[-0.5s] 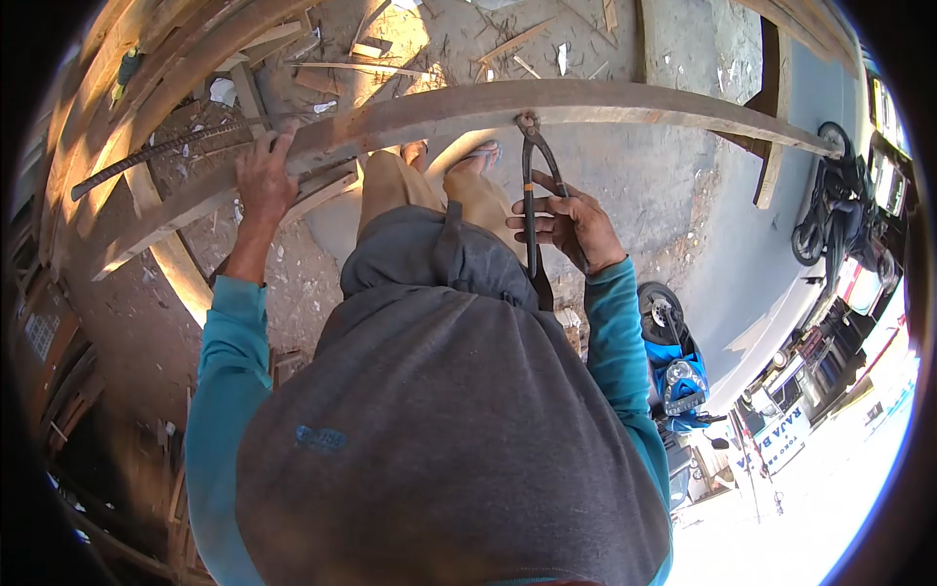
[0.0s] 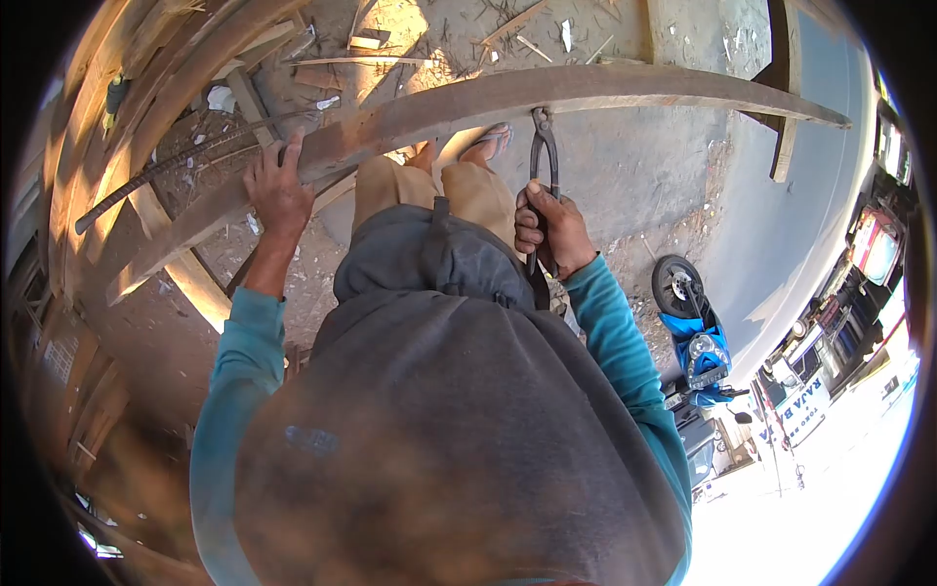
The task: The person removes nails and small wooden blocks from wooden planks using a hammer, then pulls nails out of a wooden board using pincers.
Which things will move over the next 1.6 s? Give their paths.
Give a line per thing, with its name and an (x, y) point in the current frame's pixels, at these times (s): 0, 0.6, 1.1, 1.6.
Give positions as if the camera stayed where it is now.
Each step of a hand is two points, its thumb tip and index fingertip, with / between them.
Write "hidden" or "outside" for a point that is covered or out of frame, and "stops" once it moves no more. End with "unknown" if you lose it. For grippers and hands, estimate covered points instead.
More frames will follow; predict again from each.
metal pincers: (543, 179) (590, 180) (585, 137) (569, 135)
long narrow wooden board: (476, 101) (452, 101) (437, 95) (366, 125)
left hand: (307, 182)/(302, 131) (301, 171)/(302, 125) (308, 160)/(300, 120) (333, 207)/(300, 179)
right hand: (529, 181)/(520, 204) (553, 183)/(545, 180) (557, 160)/(552, 173) (547, 154)/(546, 166)

